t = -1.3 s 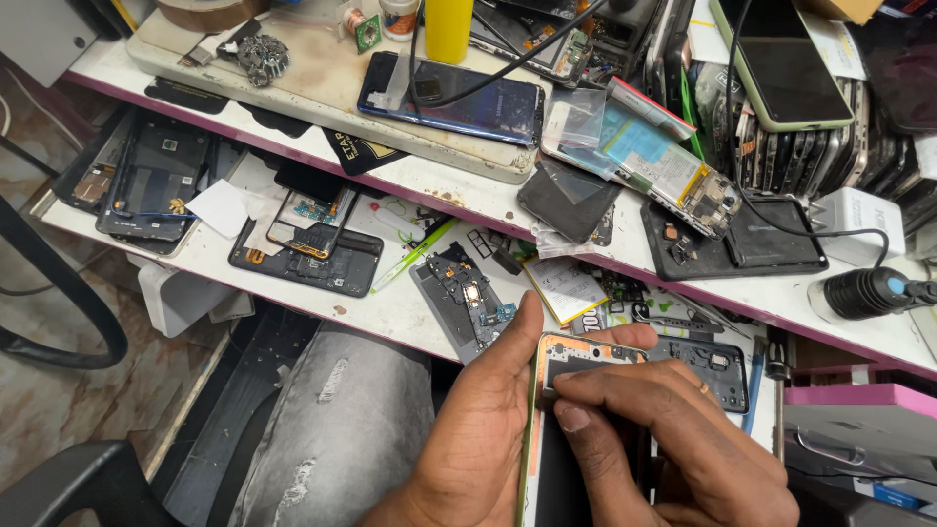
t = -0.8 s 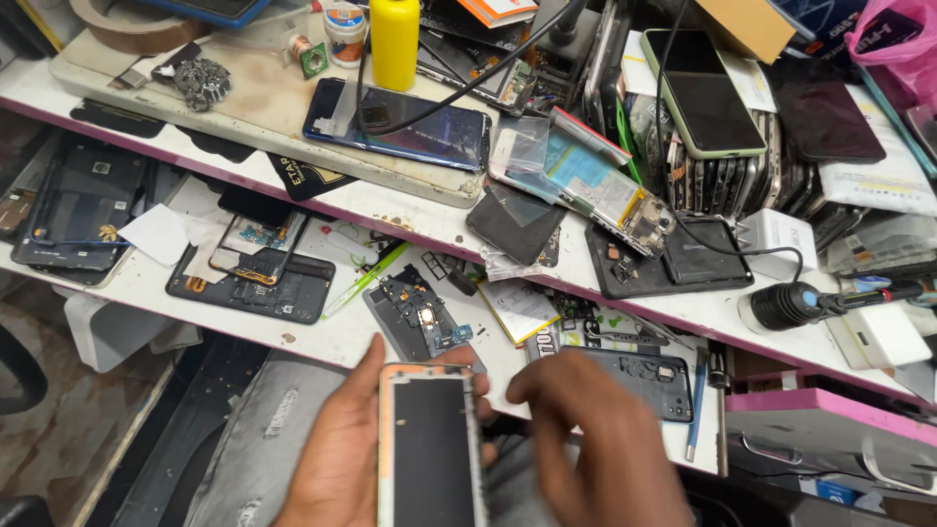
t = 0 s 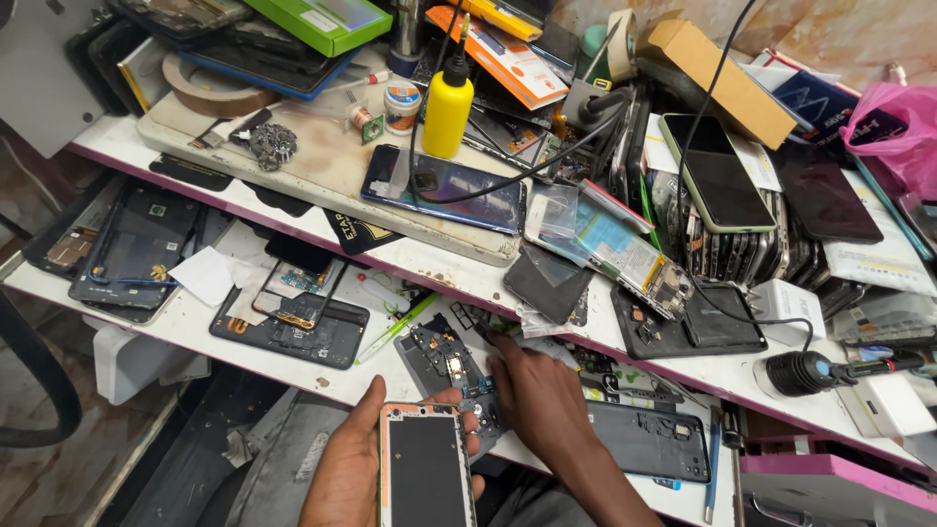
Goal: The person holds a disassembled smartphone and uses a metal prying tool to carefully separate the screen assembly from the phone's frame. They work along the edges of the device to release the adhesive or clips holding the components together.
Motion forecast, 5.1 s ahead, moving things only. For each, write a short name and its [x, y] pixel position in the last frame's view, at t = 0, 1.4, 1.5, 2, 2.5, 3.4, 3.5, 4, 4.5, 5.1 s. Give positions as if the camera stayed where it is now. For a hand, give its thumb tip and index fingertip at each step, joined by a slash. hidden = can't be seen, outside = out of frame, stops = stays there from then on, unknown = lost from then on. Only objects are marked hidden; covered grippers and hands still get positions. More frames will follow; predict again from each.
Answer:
disassembled smartphone frame: [427, 476] [419, 479] [419, 479] [447, 489] [488, 439] [607, 435] [602, 434] [580, 401] [594, 410] [593, 431]
flat metal prying blade: hidden hidden hidden hidden [552, 516] [627, 464] [583, 464] [559, 476] hidden hidden
left hand: [375, 378]/[454, 396] [367, 376]/[450, 391] [366, 375]/[450, 389] [395, 363]/[475, 383] [375, 286]/[500, 285] [517, 265]/[648, 296] [514, 259]/[650, 291] [486, 290]/[598, 275] [503, 315]/[619, 275] [475, 269]/[621, 276]
right hand: [495, 365]/[494, 341] [483, 347]/[490, 336] [493, 349]/[498, 338] [594, 380]/[596, 366] [571, 500]/[587, 470] [637, 476]/[654, 410] [616, 471]/[627, 433] [557, 478]/[569, 459] [579, 489]/[588, 498] [791, 423]/[768, 428]

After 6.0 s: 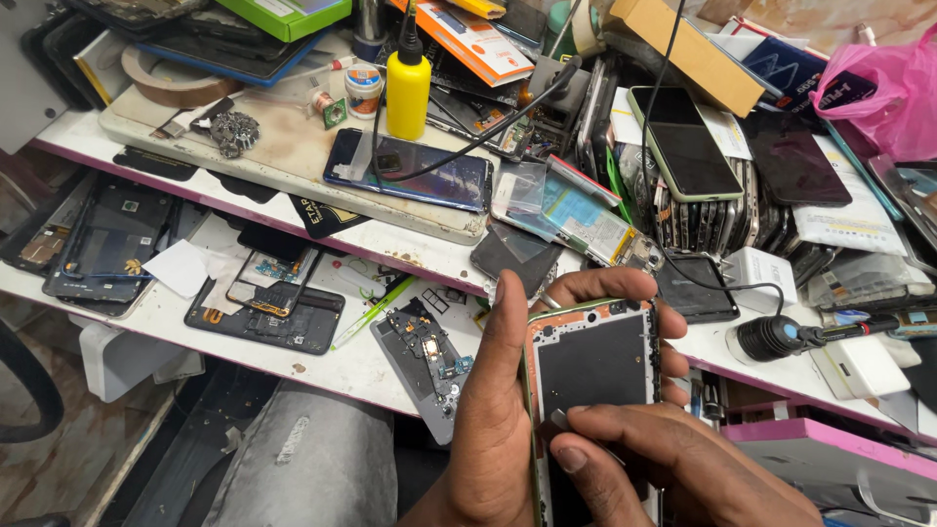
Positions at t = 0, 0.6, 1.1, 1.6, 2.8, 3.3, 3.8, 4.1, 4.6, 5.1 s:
disassembled smartphone frame: [596, 410] [592, 411] [577, 408] [569, 410] [580, 414] stops
flat metal prying blade: [558, 425] [551, 426] [534, 438] [529, 458] [535, 450] [539, 446] [530, 453] [531, 441] [532, 453] [532, 453]
left hand: [486, 274]/[635, 290] [486, 273]/[636, 290] [464, 261]/[619, 279] [455, 265]/[614, 275] [488, 267]/[625, 309] [488, 259]/[629, 306] [489, 258]/[628, 310] [486, 260]/[623, 305] [490, 266]/[627, 310] [488, 266]/[632, 296]
right hand: [575, 437]/[585, 414] [570, 440]/[578, 418] [553, 448]/[559, 432] [547, 457]/[552, 444] [555, 455]/[548, 429] [563, 440]/[573, 421] [543, 450]/[548, 432] [548, 436]/[555, 420] stops

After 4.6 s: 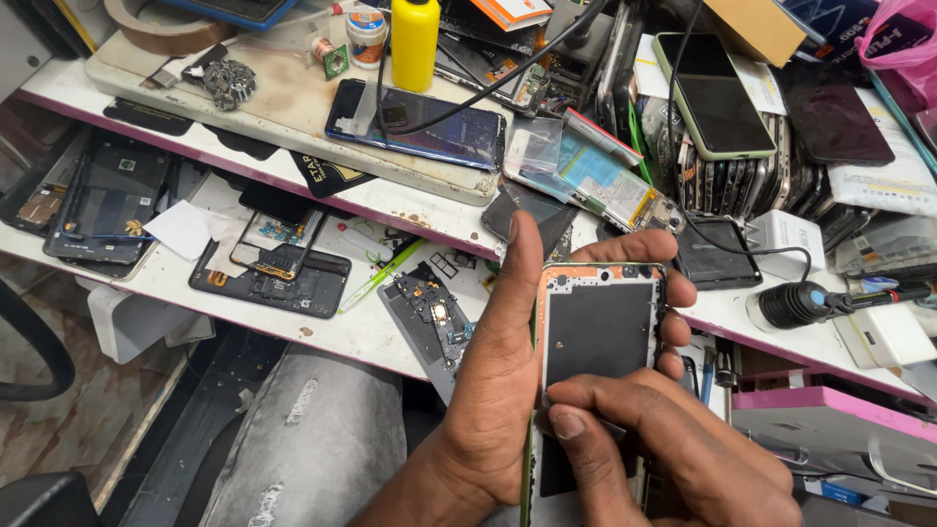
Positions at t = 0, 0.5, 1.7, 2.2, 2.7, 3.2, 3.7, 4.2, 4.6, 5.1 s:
disassembled smartphone frame: [596, 381] [595, 381] [588, 385] [589, 381] [591, 380] [585, 399] [574, 391] stops
flat metal prying blade: [543, 417] [543, 417] [532, 422] [540, 422] [534, 422] [770, 433] [739, 399] [749, 421] [808, 349] [887, 349]
left hand: [502, 218]/[652, 267] [499, 219]/[657, 252] [498, 217]/[647, 268] [501, 216]/[641, 268] [507, 217]/[642, 272] [505, 213]/[644, 268] [487, 210]/[644, 236] [488, 208]/[639, 242] [483, 211]/[637, 244] [475, 199]/[647, 233]
right hand: [560, 399]/[564, 386] [566, 395]/[570, 385] [550, 437]/[551, 417] [567, 417]/[562, 403] [554, 428]/[556, 411] [817, 420]/[813, 399] [748, 419]/[714, 362] [733, 431]/[722, 375] [838, 338]/[805, 309] outside/[917, 327]

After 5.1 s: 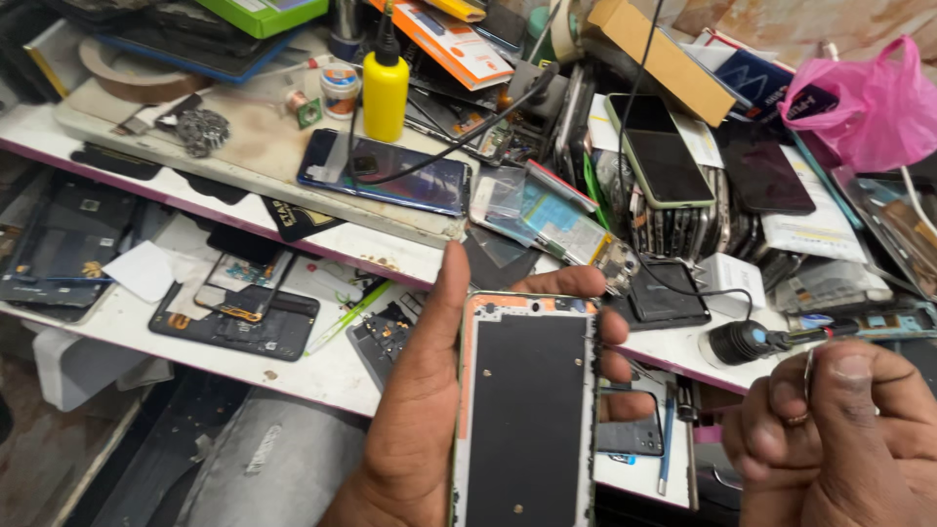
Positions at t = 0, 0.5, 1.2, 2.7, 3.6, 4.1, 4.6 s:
disassembled smartphone frame: [529, 425] [531, 418] [532, 412] [527, 419] [545, 420] [518, 397] [475, 361]
flat metal prying blade: [810, 378] [544, 485] [502, 460] [486, 470] [485, 498] [558, 464] [485, 458]
left hand: [440, 246]/[593, 279] [441, 241]/[587, 271] [443, 242]/[588, 274] [420, 242]/[570, 290] [449, 250]/[587, 300] [425, 247]/[559, 256] [352, 285]/[482, 239]
right hand: [854, 355]/[832, 358] [562, 504]/[533, 469] [521, 467]/[523, 432] [509, 481]/[502, 448] [508, 507]/[496, 477] [514, 490]/[507, 433] [490, 468]/[499, 447]

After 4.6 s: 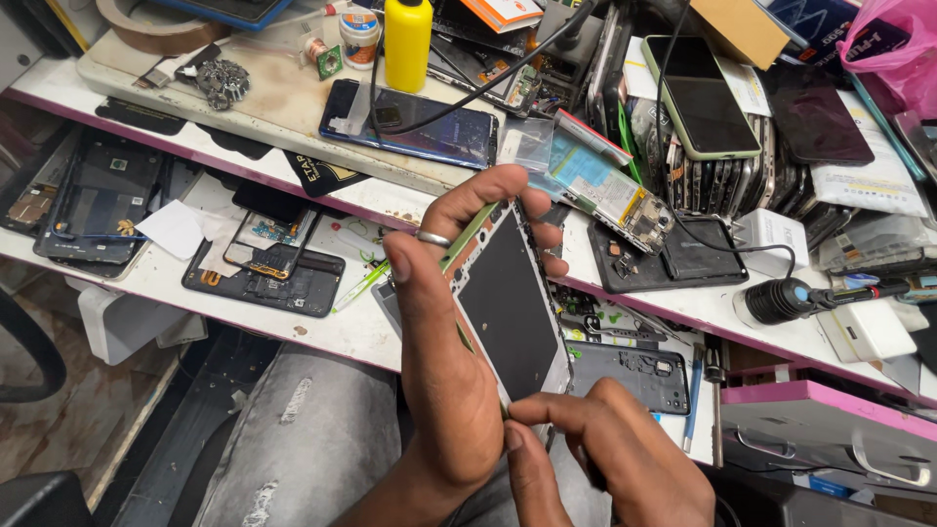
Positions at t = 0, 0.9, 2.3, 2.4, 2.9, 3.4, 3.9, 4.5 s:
disassembled smartphone frame: [507, 315] [525, 351] [483, 311] [483, 311] [483, 310] [488, 319] [485, 316] [439, 286]
flat metal prying blade: [512, 417] [661, 326] [528, 472] [528, 471] [525, 465] [502, 459] [507, 468] hidden
left hand: [375, 229]/[515, 185] [380, 186]/[531, 195] [306, 186]/[451, 176] [308, 186]/[453, 177] [316, 188]/[457, 179] [339, 184]/[480, 184] [332, 191]/[465, 175] [288, 154]/[415, 153]
right hand: [517, 427]/[527, 406] [703, 351]/[735, 342] [526, 477]/[547, 444] [528, 480]/[547, 443] [523, 477]/[538, 442] [532, 470]/[509, 425] [539, 478]/[519, 434] [511, 515]/[481, 506]

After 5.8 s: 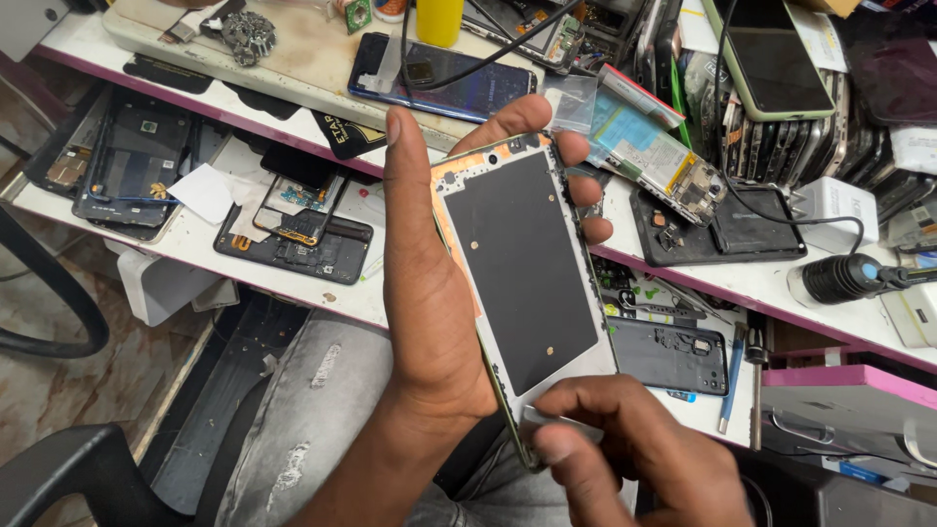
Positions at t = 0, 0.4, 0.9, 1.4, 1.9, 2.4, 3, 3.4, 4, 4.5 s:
disassembled smartphone frame: [523, 290] [528, 287] [528, 291] [504, 285] [508, 286] [503, 285] [508, 291] [522, 291] stops
flat metal prying blade: [559, 425] [566, 420] [573, 436] hidden hidden hidden hidden [822, 403] [537, 463] [540, 454]
left hand: [381, 126]/[539, 128] [390, 137]/[545, 123] [391, 136]/[537, 126] [356, 118]/[498, 125] [350, 130]/[501, 118] [344, 126]/[497, 114] [354, 109]/[501, 120] [356, 125]/[494, 119] [333, 152]/[487, 116] [331, 155]/[503, 129]
right hand: [544, 433]/[555, 400] [532, 437]/[559, 408] [543, 461]/[563, 426] [614, 479]/[612, 451] [536, 489]/[541, 431] [540, 478]/[570, 491] [735, 394]/[777, 371] [756, 415]/[783, 344] [542, 471]/[582, 452] [550, 466]/[581, 448]

